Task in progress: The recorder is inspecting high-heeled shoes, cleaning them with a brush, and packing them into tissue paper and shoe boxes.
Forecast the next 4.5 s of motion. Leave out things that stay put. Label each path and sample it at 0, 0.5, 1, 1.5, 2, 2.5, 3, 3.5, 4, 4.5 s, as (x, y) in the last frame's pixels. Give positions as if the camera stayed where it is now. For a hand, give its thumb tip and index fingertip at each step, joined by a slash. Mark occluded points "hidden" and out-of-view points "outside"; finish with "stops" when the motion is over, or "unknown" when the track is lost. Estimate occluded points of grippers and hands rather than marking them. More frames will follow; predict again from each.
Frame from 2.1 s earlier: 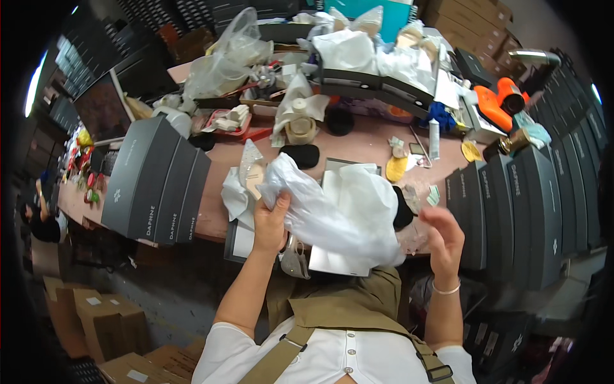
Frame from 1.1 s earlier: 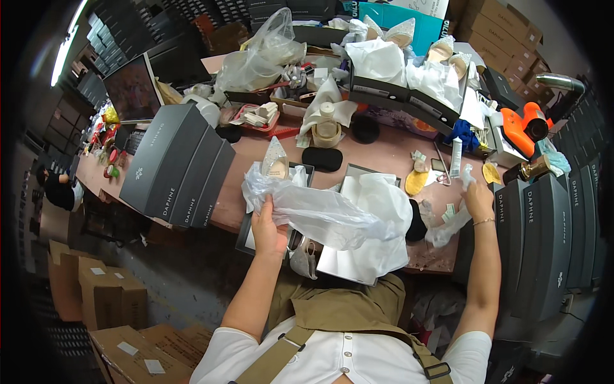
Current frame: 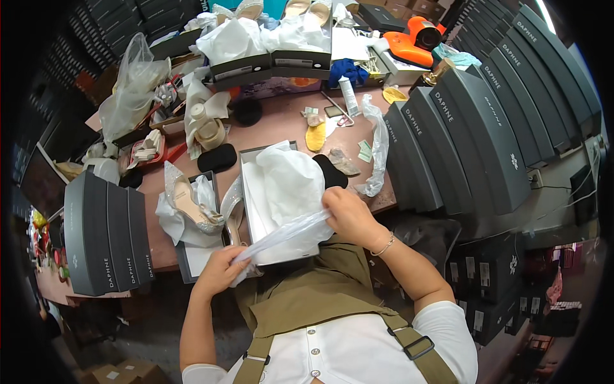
translucent white plastic wrap: (284, 240) (287, 241) (278, 253) (277, 246) (286, 248) (269, 253) (244, 248) (251, 247) (227, 247) (258, 226)
left hand: (247, 260)/(249, 252) (216, 263)/(216, 254) (210, 273)/(205, 264) (198, 262)/(195, 257) (219, 270)/(214, 261) (191, 272)/(195, 267) (175, 287)/(175, 236) (206, 234)/(205, 220) (168, 227)/(165, 218) (181, 239)/(181, 233)
right hand: (330, 210)/(329, 201) (359, 194)/(359, 192) (348, 207)/(344, 198) (360, 189)/(352, 183) (368, 193)/(366, 185) (381, 205)/(377, 204) (263, 247)/(266, 241) (277, 251)/(282, 248) (360, 258)/(358, 251) (290, 231)/(289, 228)

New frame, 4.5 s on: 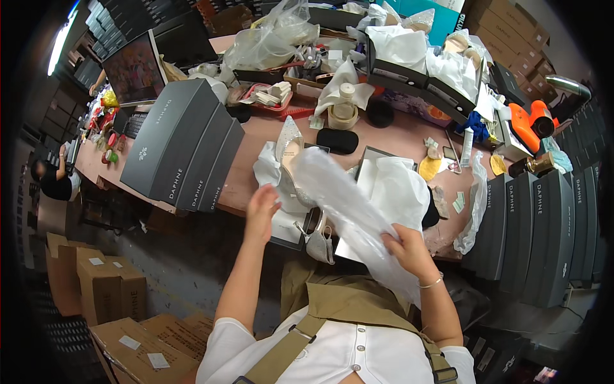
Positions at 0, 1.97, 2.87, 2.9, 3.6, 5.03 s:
translucent white plastic wrap: (357, 219) (359, 244) (339, 256) (340, 254) (357, 269) (376, 243)
silver rhinestone high-heeled shoe: (290, 156) (361, 295) (353, 287) (354, 285) (338, 284) (344, 267)
left hand: (270, 191)/(271, 185) (355, 255)/(363, 246) (351, 270)/(355, 264) (351, 269)/(355, 266) (354, 252)/(361, 231) (347, 243)/(350, 221)
right hand: (384, 238)/(383, 235) (386, 277)/(382, 262) (402, 259)/(396, 252) (403, 259)/(397, 252) (387, 265)/(381, 260) (413, 255)/(418, 255)

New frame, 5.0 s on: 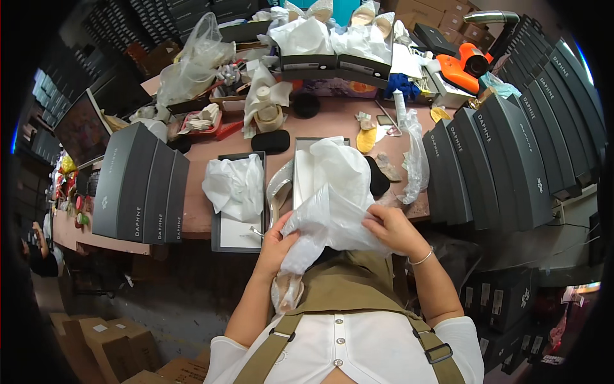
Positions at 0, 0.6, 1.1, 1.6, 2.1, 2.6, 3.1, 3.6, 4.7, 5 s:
translucent white plastic wrap: (326, 223) (319, 211) (315, 215) (308, 202) (320, 201) (328, 252) (298, 213) (254, 188) (236, 169) (236, 169)
translucent white plastic wrap: (417, 159) (417, 159) (417, 159) (417, 159) (417, 159) (417, 159) (417, 159) (417, 159) (319, 231) (323, 224)
silver rhinestone high-heeled shoe: (300, 253) (325, 252) (324, 254) (320, 246) (312, 243) (303, 281) (288, 254) (265, 233) (231, 198) (231, 198)
left hand: (299, 232)/(297, 211) (306, 219)/(305, 201) (309, 227)/(304, 196) (315, 227)/(292, 193) (312, 219)/(318, 190) (317, 265)/(324, 238) (290, 230)/(293, 206) (248, 215)/(240, 188) (290, 203)/(291, 196) (279, 221)/(274, 216)
right hand: (365, 223)/(371, 221) (317, 250)/(313, 236) (323, 250)/(320, 241) (321, 213)/(321, 187) (336, 229)/(341, 194) (344, 225)/(341, 221) (318, 228)/(321, 187) (306, 227)/(307, 189) (378, 221)/(365, 197) (384, 207)/(379, 199)

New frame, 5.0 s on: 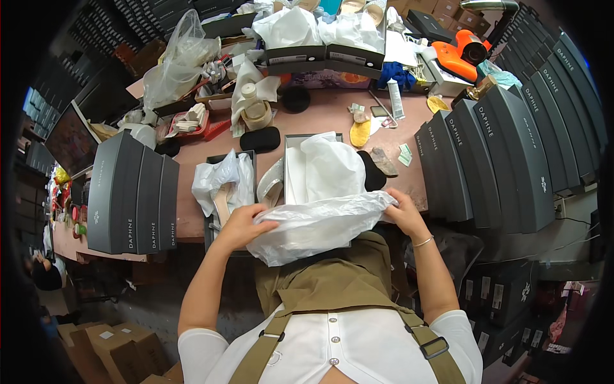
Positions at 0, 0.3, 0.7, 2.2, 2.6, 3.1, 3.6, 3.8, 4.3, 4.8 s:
translucent white plastic wrap: (319, 226) (311, 247) (315, 250) (321, 240) (302, 231) (305, 232) (290, 229) (286, 243) (295, 234) (316, 230)
left hand: (272, 224)/(267, 219) (255, 236)/(252, 233) (248, 261)/(249, 253) (244, 236)/(255, 225) (225, 207)/(221, 190) (252, 201)/(251, 192) (255, 212)/(262, 201) (242, 205)/(247, 195) (236, 205)/(236, 198) (222, 186)/(222, 186)
right hand: (381, 206)/(376, 197) (384, 222)/(375, 219) (387, 223)/(383, 204) (345, 227)/(339, 214) (331, 225)/(334, 223) (336, 229)/(337, 222) (265, 186)/(274, 189) (261, 212)/(270, 210) (296, 230)/(298, 218) (389, 240)/(388, 242)

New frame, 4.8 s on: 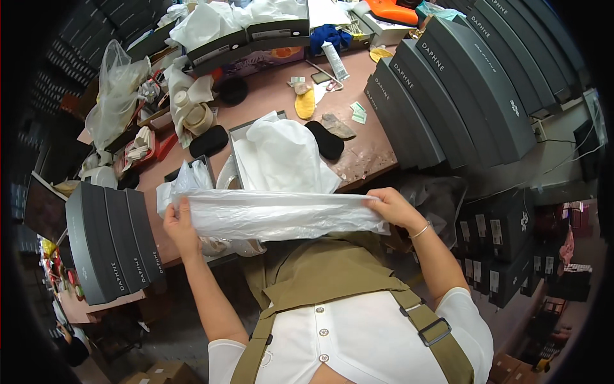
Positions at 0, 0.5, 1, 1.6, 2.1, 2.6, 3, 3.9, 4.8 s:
translucent white plastic wrap: (283, 215) (286, 207) (247, 213) (265, 209) (289, 165) (233, 209) (254, 196) (263, 212) (275, 215)
silver rhinestone high-heeled shoe: (229, 180) (229, 180) (229, 180) (229, 180) (237, 204) (279, 270) (311, 255) (313, 259) (307, 251)
left hand: (183, 199)/(184, 198) (183, 196)/(186, 194) (164, 193)/(168, 188) (198, 190)/(197, 189) (239, 214)/(217, 192) (246, 244)/(288, 235) (286, 226)/(294, 216) (290, 237)/(285, 212) (297, 236)/(299, 212)
right hand: (365, 205)/(365, 207) (362, 188)/(364, 188) (280, 217)/(278, 198) (289, 209)/(281, 185) (314, 175)/(312, 166) (280, 211)/(272, 205) (302, 225)/(290, 211) (326, 211)/(318, 199) (328, 181)/(313, 171)

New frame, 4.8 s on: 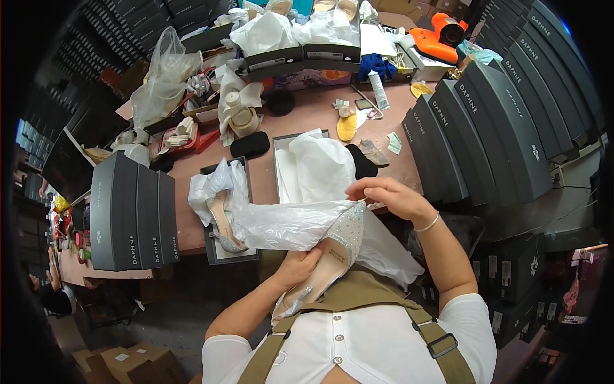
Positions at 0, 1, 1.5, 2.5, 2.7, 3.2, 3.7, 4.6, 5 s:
translucent white plastic wrap: (302, 226) (288, 225) (287, 241) (327, 236) (315, 215) (301, 202) (304, 216) (291, 194) (294, 193)
silver rhinestone high-heeled shoe: (326, 264) (311, 259) (312, 270) (309, 264) (291, 256) (313, 247) (314, 251) (310, 242) (313, 242)
left hand: (320, 248)/(326, 226) (294, 252)/(302, 234) (298, 249)/(298, 244) (314, 238)/(311, 220) (291, 224)/(282, 205) (301, 224)/(294, 204) (303, 222)/(287, 195) (292, 213)/(280, 188) (298, 210)/(283, 181)
right hand: (359, 200)/(345, 189) (354, 216)/(346, 210) (348, 225)/(332, 188) (359, 218)/(358, 204) (346, 199)/(355, 199) (293, 234)/(292, 227) (319, 247)/(311, 226) (314, 217)/(309, 189) (320, 217)/(314, 188)

